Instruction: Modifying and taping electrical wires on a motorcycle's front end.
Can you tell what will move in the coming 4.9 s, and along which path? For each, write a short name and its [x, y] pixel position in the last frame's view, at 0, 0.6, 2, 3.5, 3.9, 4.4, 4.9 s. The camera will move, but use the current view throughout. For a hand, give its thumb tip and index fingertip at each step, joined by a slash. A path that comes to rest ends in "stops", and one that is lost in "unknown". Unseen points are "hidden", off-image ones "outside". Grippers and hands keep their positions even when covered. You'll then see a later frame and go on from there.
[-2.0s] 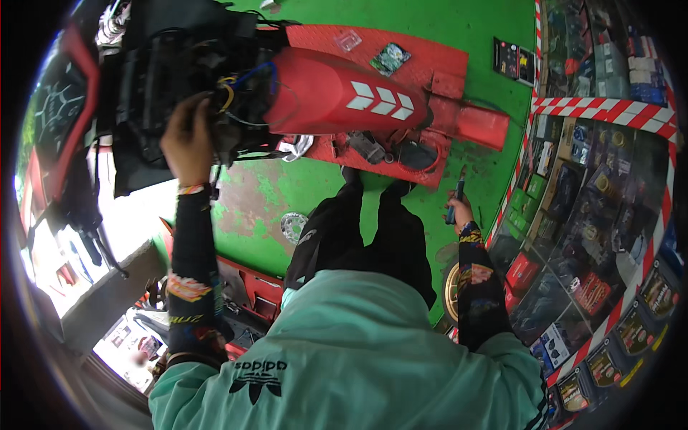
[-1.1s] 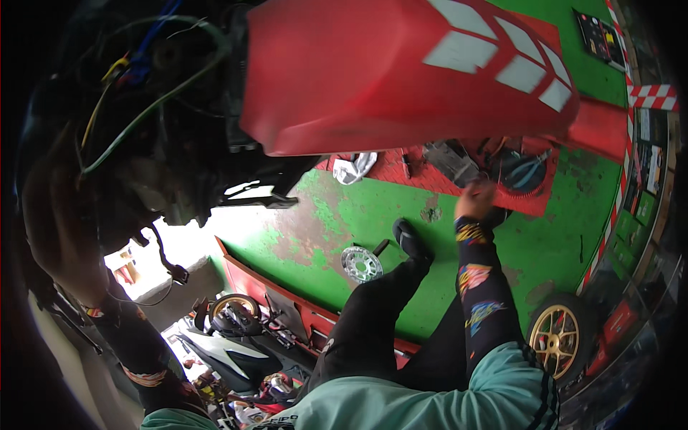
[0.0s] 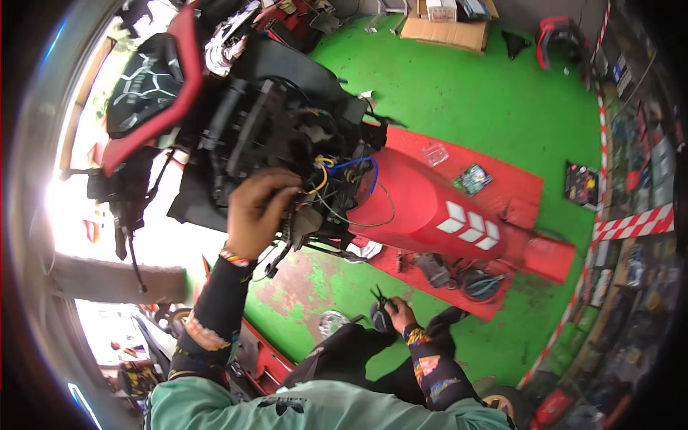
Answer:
black wire stripper with green handles: [385, 305] [418, 275] [335, 228] [334, 226] [334, 228] [491, 219] [519, 329]
thin green and black electrical wires: [344, 218] [346, 211] [309, 198] [306, 202] [302, 194] [301, 207] [311, 198]
left hand: [289, 190]/[294, 184] [306, 189]/[308, 177] [302, 204]/[307, 195] [301, 202]/[303, 195] [302, 199]/[307, 204] [291, 202]/[292, 209] [294, 197]/[304, 195]
right hand: [388, 304]/[392, 299] [407, 304]/[421, 252] [343, 250]/[360, 211] [341, 250]/[355, 216] [337, 256]/[350, 224] [430, 243]/[439, 220] [503, 327]/[531, 319]

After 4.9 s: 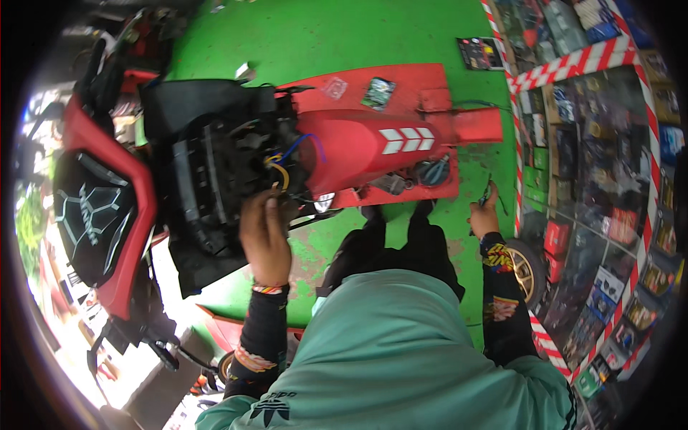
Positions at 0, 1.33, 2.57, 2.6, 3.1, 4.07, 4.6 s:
thin green and black electrical wires: [282, 193] [244, 216] [279, 171] [279, 171] [292, 176] [295, 168] [288, 168]
left hand: [270, 202]/[275, 195] [231, 227]/[229, 221] [282, 186]/[277, 178] [282, 185]/[277, 177] [287, 187]/[285, 176] [290, 183]/[294, 173] [283, 175]/[286, 171]
right hand: [473, 198]/[492, 181] [428, 167]/[442, 155] [283, 149]/[277, 139] [288, 153]/[281, 145] [295, 173]/[294, 164] [303, 171]/[299, 155] [294, 169]/[293, 157]

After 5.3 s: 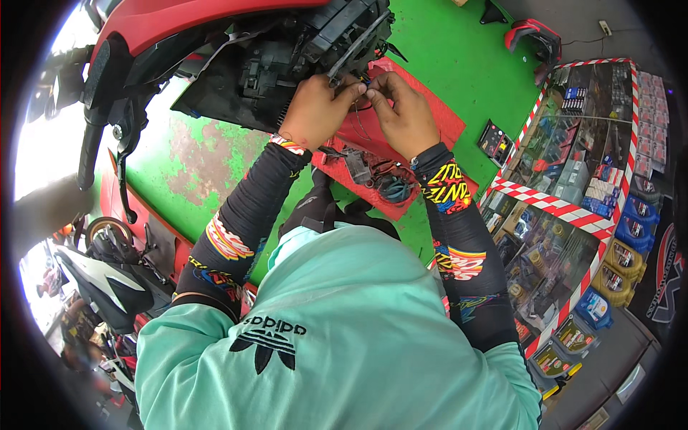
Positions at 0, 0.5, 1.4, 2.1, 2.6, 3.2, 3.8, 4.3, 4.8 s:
thin green and black electrical wires: [364, 95] [364, 95] [362, 99] [367, 97] [367, 92] [369, 88] [376, 98] stops
left hand: [359, 90]/[355, 95] [364, 94]/[357, 88] [360, 96]/[356, 92] [361, 92]/[357, 95] [361, 91]/[353, 78] [365, 92]/[353, 75] [383, 112]/[375, 97] [384, 98]/[389, 88] [378, 106]/[381, 101]
right hand: [372, 95]/[376, 90] [372, 102]/[376, 95] [369, 99]/[370, 92] [378, 103]/[378, 97] [395, 110]/[382, 103] [399, 114]/[388, 110] [401, 93]/[389, 88] [401, 91]/[392, 87] [402, 99]/[389, 89]

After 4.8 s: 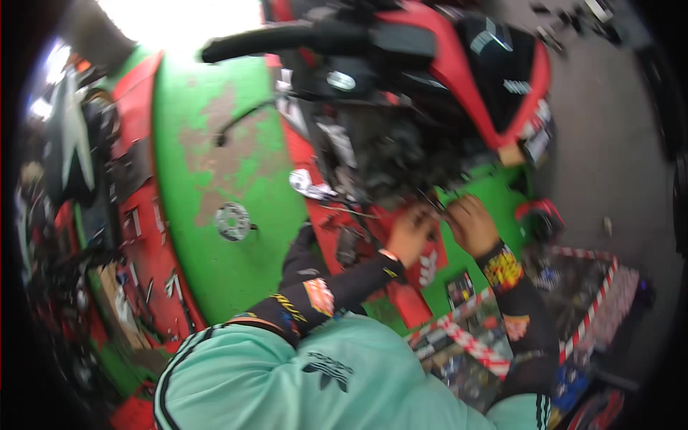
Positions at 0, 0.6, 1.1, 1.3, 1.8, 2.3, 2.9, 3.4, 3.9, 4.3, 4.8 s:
right hand: [452, 223]/[449, 212] [443, 212]/[440, 213] [447, 211]/[442, 209] [458, 216]/[455, 205] [451, 224]/[444, 215] [443, 214]/[441, 223] [452, 224]/[446, 214] [455, 213]/[453, 210] [448, 223]/[446, 216] [442, 211]/[444, 224] [452, 220]/[448, 208]

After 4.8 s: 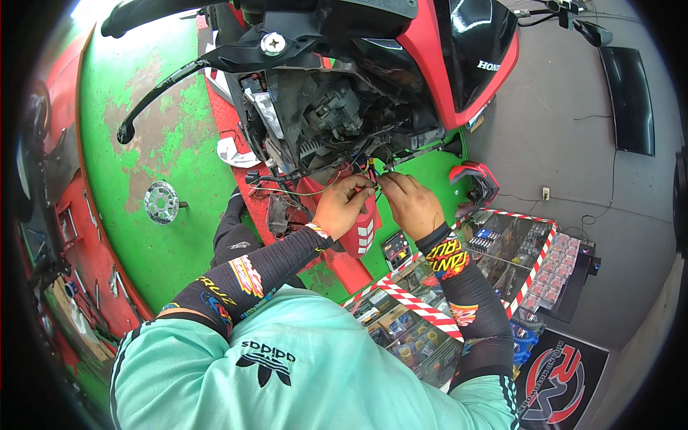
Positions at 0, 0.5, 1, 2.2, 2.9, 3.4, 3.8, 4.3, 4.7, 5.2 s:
thin green and black electrical wires: [375, 184] [373, 188] [374, 184] [359, 166] [359, 164] [366, 190] stops
white cloth rag: [234, 153] [234, 153] [234, 153] [234, 153] [234, 153] [234, 153] [234, 153] [234, 153] [230, 152] [206, 260]
left hand: [369, 191]/[370, 189] [367, 193]/[369, 190] [367, 193]/[371, 187] [354, 167]/[356, 162] [354, 163]/[356, 160] [344, 213]/[359, 212] [331, 283]/[347, 275] [176, 229]/[175, 213] [151, 224]/[147, 204] [205, 221]/[209, 213]
right hand: [390, 193]/[386, 180] [381, 190]/[381, 187] [381, 191]/[388, 177] [365, 179]/[367, 174] [360, 174]/[365, 165] [417, 274]/[410, 267] [382, 317]/[374, 294] [255, 255]/[255, 256] [219, 172]/[225, 166] [231, 251]/[227, 234]

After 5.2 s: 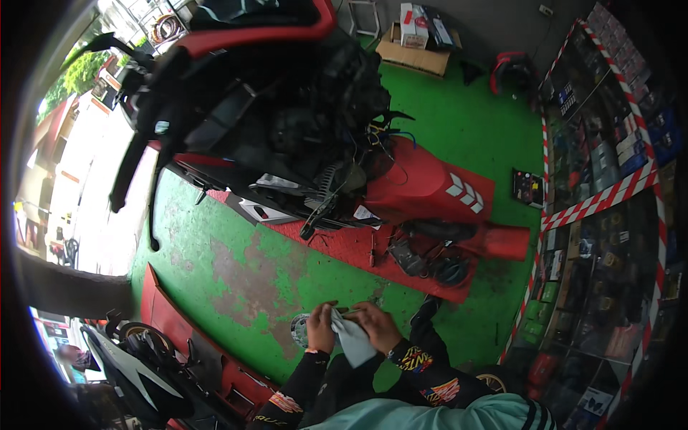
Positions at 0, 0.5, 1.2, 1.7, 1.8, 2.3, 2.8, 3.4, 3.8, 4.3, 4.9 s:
white cloth rag: [351, 338] [270, 336] [263, 410] [258, 370] [254, 376] [244, 330] [222, 255] [342, 289] [357, 254] [366, 246] [366, 246]
roll of black electrical tape: hidden hidden hidden hidden hidden hidden hidden hidden hidden [292, 261] [368, 318]
left hand: [329, 308]/[330, 300] [242, 422]/[274, 364] [182, 348]/[189, 307] [174, 336]/[177, 309] [169, 317]/[176, 298] [156, 308]/[183, 302] [224, 270]/[213, 241] [188, 124]/[187, 116] [189, 138]/[187, 125] [286, 286]/[281, 224] [355, 339]/[354, 266]
right hand: [363, 312]/[354, 303] [261, 298]/[249, 274] [174, 348]/[169, 305] [182, 329]/[184, 306] [180, 337]/[184, 319] [208, 309]/[210, 294] [222, 236]/[217, 241] [352, 264]/[344, 281] [372, 267]/[378, 274] [295, 277]/[303, 250] [402, 321]/[403, 309]

